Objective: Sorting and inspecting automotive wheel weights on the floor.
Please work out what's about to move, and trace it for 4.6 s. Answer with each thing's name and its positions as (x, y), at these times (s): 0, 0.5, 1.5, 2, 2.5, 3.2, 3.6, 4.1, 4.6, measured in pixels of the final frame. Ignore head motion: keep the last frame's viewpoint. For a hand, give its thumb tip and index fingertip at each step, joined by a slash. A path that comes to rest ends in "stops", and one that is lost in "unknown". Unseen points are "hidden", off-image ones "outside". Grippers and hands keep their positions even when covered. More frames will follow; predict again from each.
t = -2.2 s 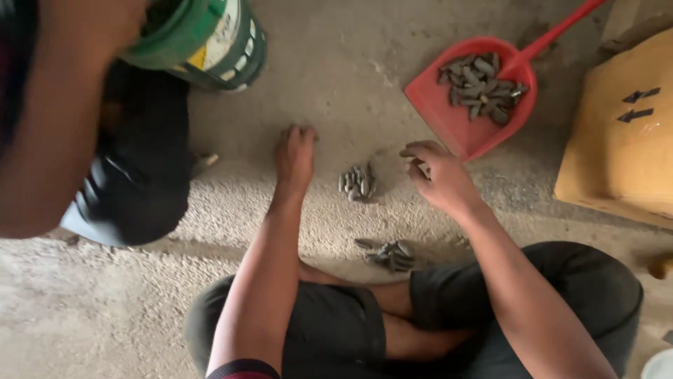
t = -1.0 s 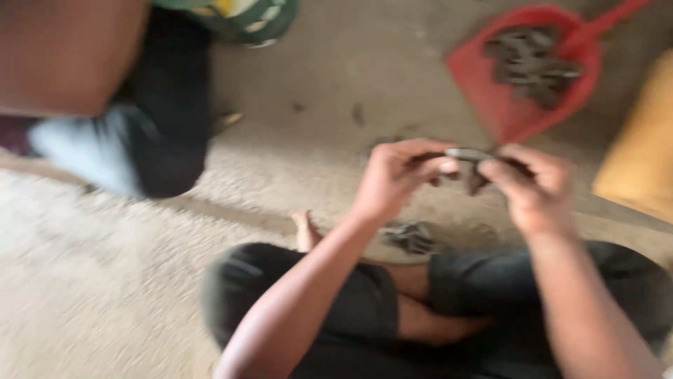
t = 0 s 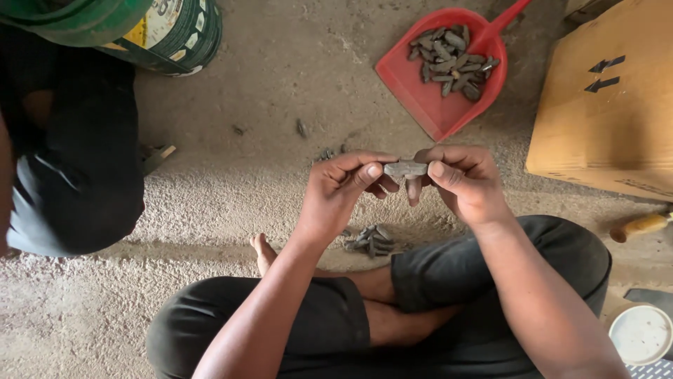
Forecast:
grey wheel weight: hidden hidden hidden (359, 181) (478, 101) hidden hidden hidden hidden
grey wheel weight: hidden hidden (321, 153) (327, 154) (324, 147) (365, 161) (369, 164) (378, 166) (574, 130)
grey wheel weight: hidden hidden hidden hidden hidden (343, 152) (341, 149) (343, 142) (341, 137)
left hand: (379, 168)/(393, 160) (374, 172)/(385, 167) (331, 166)/(324, 154) (343, 157)/(342, 152) (330, 149)/(335, 145) (342, 149)/(347, 145) (341, 149)/(343, 142) (335, 142)/(347, 132) (334, 139)/(346, 131)
right hand: (437, 167)/(417, 169) (416, 175)/(407, 179) (367, 193)/(356, 175) (367, 186)/(365, 178) (488, 104)/(477, 92) (378, 157)/(365, 162) (384, 160)/(372, 162) (393, 161)/(385, 168) (553, 138)/(541, 113)

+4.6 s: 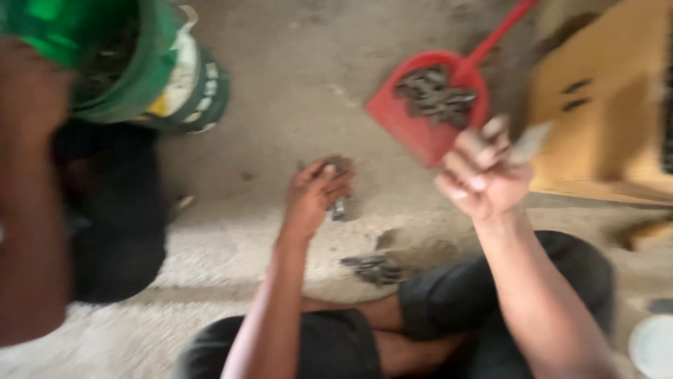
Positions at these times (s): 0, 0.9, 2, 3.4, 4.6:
grey wheel weight: (335, 165) (393, 180) (627, 110) hidden hidden
left hand: (329, 168)/(340, 159) (384, 190)/(392, 169) (296, 147)/(307, 140) (369, 183)/(376, 170) (310, 192)/(313, 187)
right hand: (514, 151)/(497, 130) (411, 191)/(400, 202) (549, 137)/(529, 132) (403, 177)/(392, 175) (378, 214)/(394, 204)

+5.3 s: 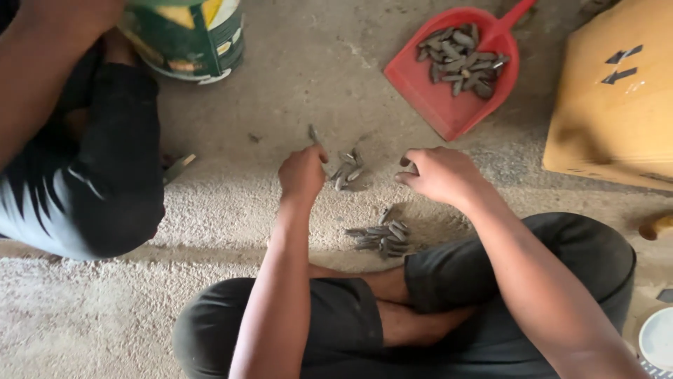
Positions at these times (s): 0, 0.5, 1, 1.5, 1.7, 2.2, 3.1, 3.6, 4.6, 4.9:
grey wheel weight: hidden hidden hidden hidden hidden hidden (397, 149) (401, 146) (469, 93) hidden
left hand: (317, 165)/(323, 157) (388, 147)/(387, 126) (385, 144)/(390, 131) (375, 141)/(382, 132) (366, 137)/(374, 130) (338, 157)/(344, 143) (387, 161)/(392, 150) (389, 155)/(397, 137) (340, 157)/(342, 143) (352, 161)/(360, 153)
right hand: (399, 179)/(409, 163) (413, 141)/(403, 134) (425, 144)/(419, 132) (419, 147)/(415, 139) (419, 146)/(416, 138) (465, 112)/(463, 103) (390, 159)/(393, 149) (420, 143)/(411, 138) (466, 109)/(470, 98) (435, 129)/(439, 119)

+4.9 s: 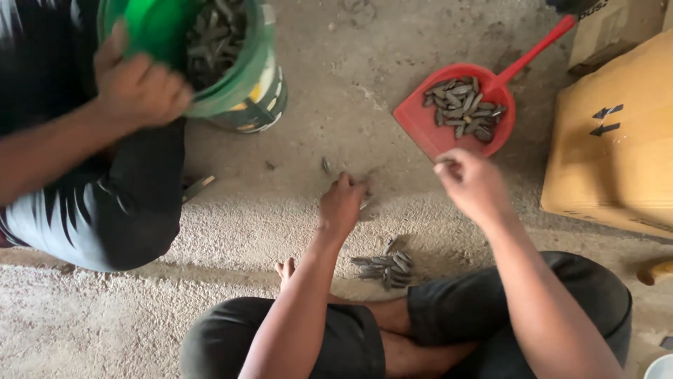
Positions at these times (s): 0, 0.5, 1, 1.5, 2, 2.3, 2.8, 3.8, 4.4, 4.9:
small dark grey wheel weight: (325, 164) (325, 164) (325, 164) (350, 171) (378, 179) (385, 177) (383, 179) hidden hidden hidden
curved silver wheel weight: hidden hidden hidden hidden hidden hidden hidden hidden (394, 191) (596, 303)
small dark wheel weight: hidden hidden hidden hidden hidden hidden hidden hidden (325, 207) (347, 207)
left hand: (361, 193)/(368, 186) (358, 196)/(359, 188) (360, 183)/(362, 173) (333, 175)/(336, 167) (373, 176)/(377, 172) (376, 175)/(381, 169) (375, 171)/(378, 172) (281, 167)/(284, 159) (335, 210)/(335, 197) (350, 204)/(356, 195)
right hand: (439, 166)/(442, 158) (400, 192)/(398, 183) (396, 186)/(395, 179) (402, 180)/(402, 167) (394, 178)/(386, 170) (398, 174)/(393, 168) (399, 178)/(394, 173) (373, 201)/(365, 185) (393, 177)/(387, 182) (632, 324)/(616, 292)

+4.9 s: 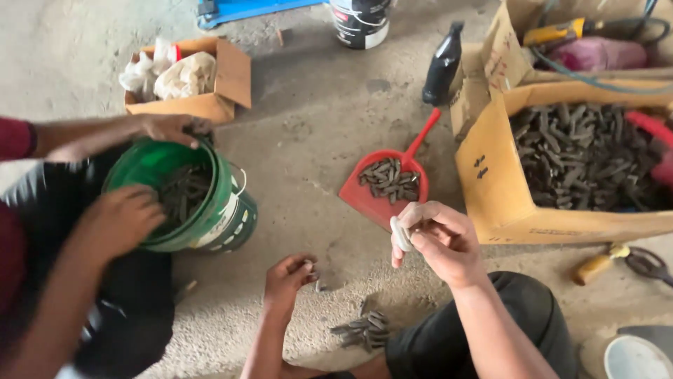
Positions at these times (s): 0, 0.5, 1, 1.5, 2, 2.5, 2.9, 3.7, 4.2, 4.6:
curved silver wheel weight: (401, 234) (512, 258) (520, 238) hidden hidden hidden hidden hidden hidden hidden
small dark wheel weight: (308, 270) (310, 285) (314, 281) (308, 266) (333, 252) (348, 247) (365, 250) hidden hidden hidden
silver clip-on wheel weight: hidden hidden hidden hidden hidden hidden hidden hidden (346, 257) (347, 233)
left hand: (309, 266)/(313, 258) (304, 283)/(306, 273) (309, 278)/(311, 271) (318, 262)/(318, 259) (324, 251)/(331, 256) (323, 248)/(335, 248) (309, 275)/(310, 259) (316, 275)/(317, 271) (335, 255)/(336, 247) (310, 279)/(308, 269)
right hand: (418, 238)/(406, 225) (540, 248)/(508, 253) (543, 228)/(520, 236) (427, 184)/(426, 170) (339, 253)/(333, 247) (350, 240)/(339, 241) (361, 239)/(356, 244) (394, 204)/(388, 208) (348, 265)/(346, 254) (354, 235)/(348, 228)

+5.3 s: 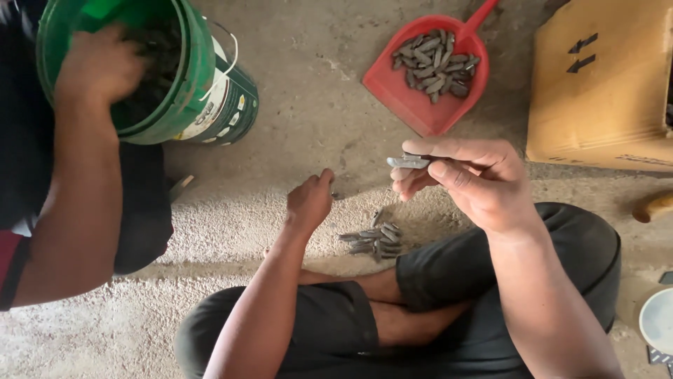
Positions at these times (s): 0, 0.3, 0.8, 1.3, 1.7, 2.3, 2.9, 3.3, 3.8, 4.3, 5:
silver clip-on wheel weight: (408, 161) (410, 158) (402, 155) (401, 157) (392, 153) (381, 148) (395, 210) (388, 170) (420, 196) (426, 202) hidden
small shiny wheel weight: hidden hidden (335, 189) (335, 189) (324, 171) (333, 145) (320, 153) (330, 158) (330, 168) (333, 170) (337, 171)
left hand: (324, 190)/(329, 180) (324, 193)/(332, 181) (324, 191)/(333, 184) (325, 189)/(331, 183) (331, 171)/(328, 164) (335, 156)/(330, 144) (315, 139)/(321, 144) (344, 170)/(335, 152) (342, 174)/(341, 169) (344, 177)/(345, 167) (347, 178)/(350, 167)
right hand: (439, 169)/(415, 146) (440, 168)/(418, 143) (429, 167)/(406, 139) (428, 168)/(406, 144) (398, 183)/(395, 181) (398, 148)/(381, 141) (398, 206)/(393, 209) (403, 171)/(389, 161) (440, 189)/(434, 174) (449, 197)/(448, 182) (439, 131)/(447, 120)

